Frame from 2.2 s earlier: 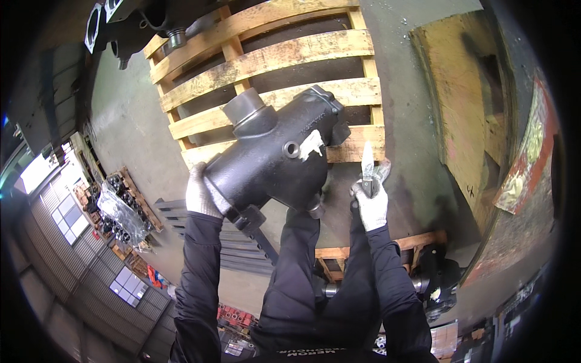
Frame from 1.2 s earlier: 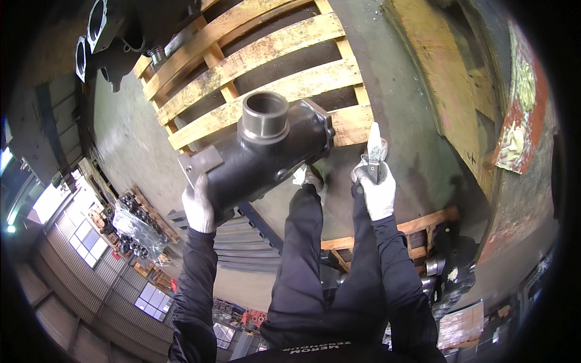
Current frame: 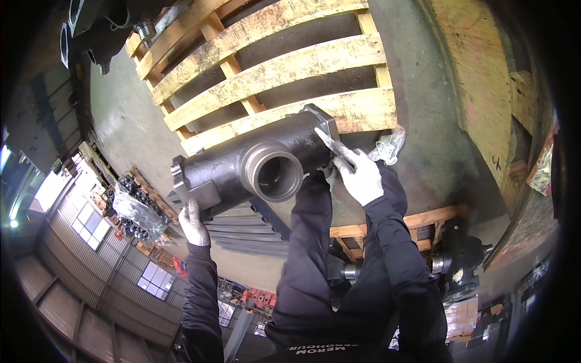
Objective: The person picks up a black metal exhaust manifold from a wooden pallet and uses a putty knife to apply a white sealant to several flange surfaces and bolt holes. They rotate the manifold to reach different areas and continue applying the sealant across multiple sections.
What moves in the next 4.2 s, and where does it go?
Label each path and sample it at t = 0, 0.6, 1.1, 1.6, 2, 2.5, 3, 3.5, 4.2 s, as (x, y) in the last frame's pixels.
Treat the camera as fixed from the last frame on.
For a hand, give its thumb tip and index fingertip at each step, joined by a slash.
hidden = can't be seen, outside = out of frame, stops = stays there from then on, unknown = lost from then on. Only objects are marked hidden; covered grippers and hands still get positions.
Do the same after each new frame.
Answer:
black cast metal manifold: (254, 163) (249, 160) (244, 148) (244, 146) (244, 144) (250, 153) stops
putty knife: (334, 146) (331, 151) (506, 216) (517, 201) (503, 206) (328, 162) (307, 151) (314, 145) (309, 152)
left hand: (190, 201)/(202, 206) (182, 183)/(193, 185) (177, 159)/(186, 165) (176, 157)/(188, 170) (180, 160)/(184, 157) (186, 172)/(186, 165) (184, 171)/(189, 169) (182, 168)/(193, 178) (186, 175)/(186, 162)
right hand: (338, 160)/(338, 145) (337, 170)/(337, 153) (491, 224)/(504, 215) (512, 208)/(519, 199) (508, 217)/(505, 194) (333, 179)/(332, 165) (311, 166)/(312, 152) (314, 160)/(316, 147) (310, 171)/(310, 155)

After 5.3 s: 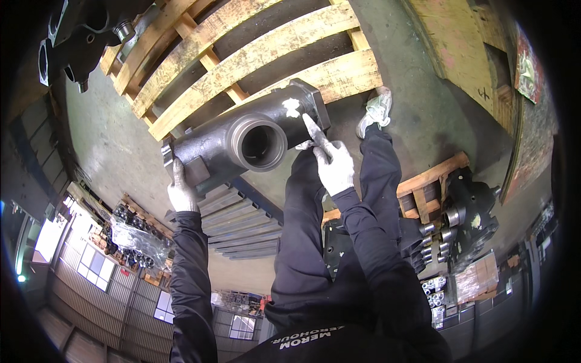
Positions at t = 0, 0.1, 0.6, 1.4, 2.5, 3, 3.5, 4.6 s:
putty knife: (316, 134) (316, 130) (315, 135) (477, 147) (507, 111) (329, 173) (241, 167) (228, 165)
left hand: (185, 178)/(176, 160) (185, 175)/(177, 163) (182, 164)/(192, 175) (190, 170)/(194, 168) (186, 161)/(196, 169) (206, 161)/(209, 163) stops
right hand: (318, 149)/(320, 137) (315, 145)/(318, 131) (316, 150)/(319, 137) (464, 160)/(481, 148) (516, 119)/(504, 101) (345, 191)/(329, 163) (247, 185)/(250, 169) (237, 186)/(232, 166)

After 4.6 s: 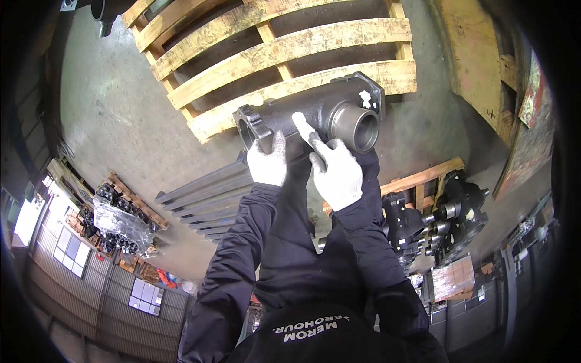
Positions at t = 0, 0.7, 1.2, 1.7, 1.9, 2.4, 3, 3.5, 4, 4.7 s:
right hand: (316, 158)/(315, 137) (314, 160)/(316, 139) (320, 167)/(322, 147) (319, 159)/(323, 139) (319, 154)/(322, 133) (322, 164)/(320, 144) (318, 165)/(320, 145) (318, 150)/(321, 130) (321, 161)/(317, 144) (322, 167)/(321, 145)

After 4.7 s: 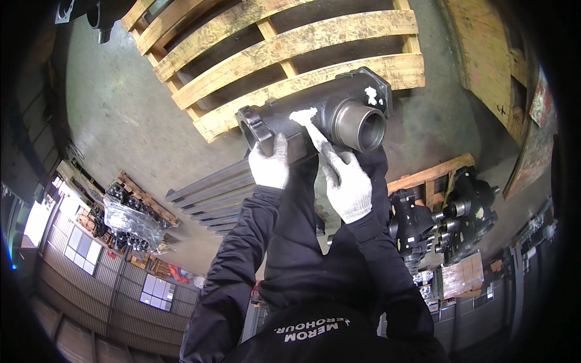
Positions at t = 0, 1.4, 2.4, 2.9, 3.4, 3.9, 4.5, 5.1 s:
putty knife: (319, 140) (326, 121) (326, 129) (326, 124) (325, 124) (324, 126) (331, 120) (323, 121)
left hand: (279, 135)/(276, 136) (288, 143)/(283, 144) (293, 148)/(286, 146) (292, 147)/(288, 147) (292, 148)/(287, 147) (292, 148)/(286, 146) (290, 147)/(285, 146) (287, 146)/(284, 146)
right hand: (326, 167)/(325, 145) (328, 139)/(327, 120) (329, 150)/(329, 130) (329, 145)/(330, 128) (327, 147)/(329, 129) (330, 153)/(329, 129) (333, 138)/(337, 125) (326, 139)/(327, 123)

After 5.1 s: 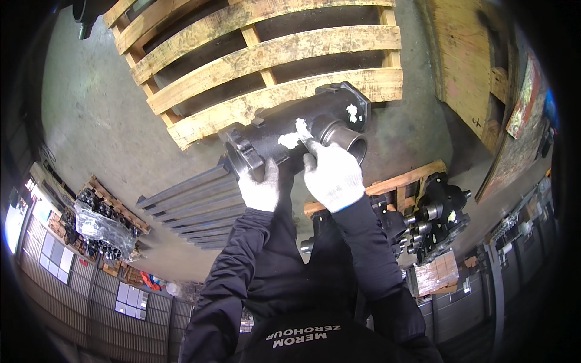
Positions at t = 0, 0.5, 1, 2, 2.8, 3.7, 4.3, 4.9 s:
black cast metal manifold: (295, 134) (301, 136) (292, 122) (287, 124) (299, 133) stops
putty knife: (307, 138) (448, 137) (503, 145) (497, 134) (316, 155) (307, 135) (307, 138) (306, 143)
left hand: (268, 160)/(264, 159) (258, 158)/(252, 156) (230, 142)/(225, 143) (228, 143)/(226, 144) (263, 152)/(259, 154) stops
right hand: (310, 155)/(312, 140) (441, 154)/(449, 140) (497, 149)/(502, 145) (502, 133)/(499, 123) (319, 178)/(322, 157) (310, 162)/(312, 142) (309, 164)/(312, 142) (310, 170)/(312, 148)

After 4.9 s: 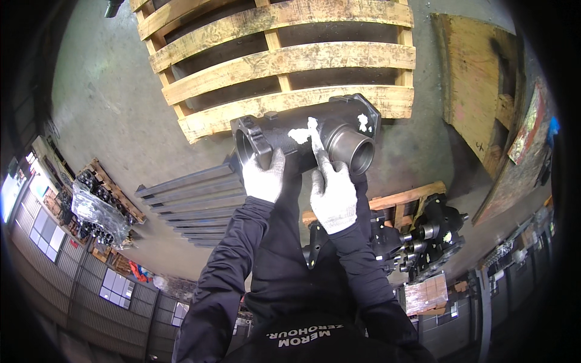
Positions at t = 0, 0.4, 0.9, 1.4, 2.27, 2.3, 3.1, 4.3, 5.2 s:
black cast metal manifold: (307, 136) (306, 136) (306, 136) (308, 136) (309, 132) (309, 132) (311, 137) (311, 147) (314, 135)
putty knife: (318, 148) (309, 156) (338, 168) (390, 145) (309, 159) (309, 159) (391, 150) (399, 120) (390, 110)
left hand: (277, 151)/(273, 155) (275, 149)/(272, 152) (275, 146)/(272, 149) (273, 144)/(269, 145) (268, 138)/(265, 138) (268, 138)/(265, 138) (269, 146)/(266, 147) (274, 190)/(273, 188) (272, 185)/(279, 189)
right hand: (318, 174)/(323, 153) (308, 181)/(314, 156) (342, 198)/(347, 179) (370, 156)/(380, 150) (309, 185)/(313, 163) (309, 184)/(312, 162) (371, 158)/(378, 155) (382, 119)/(386, 119) (377, 109)/(376, 110)

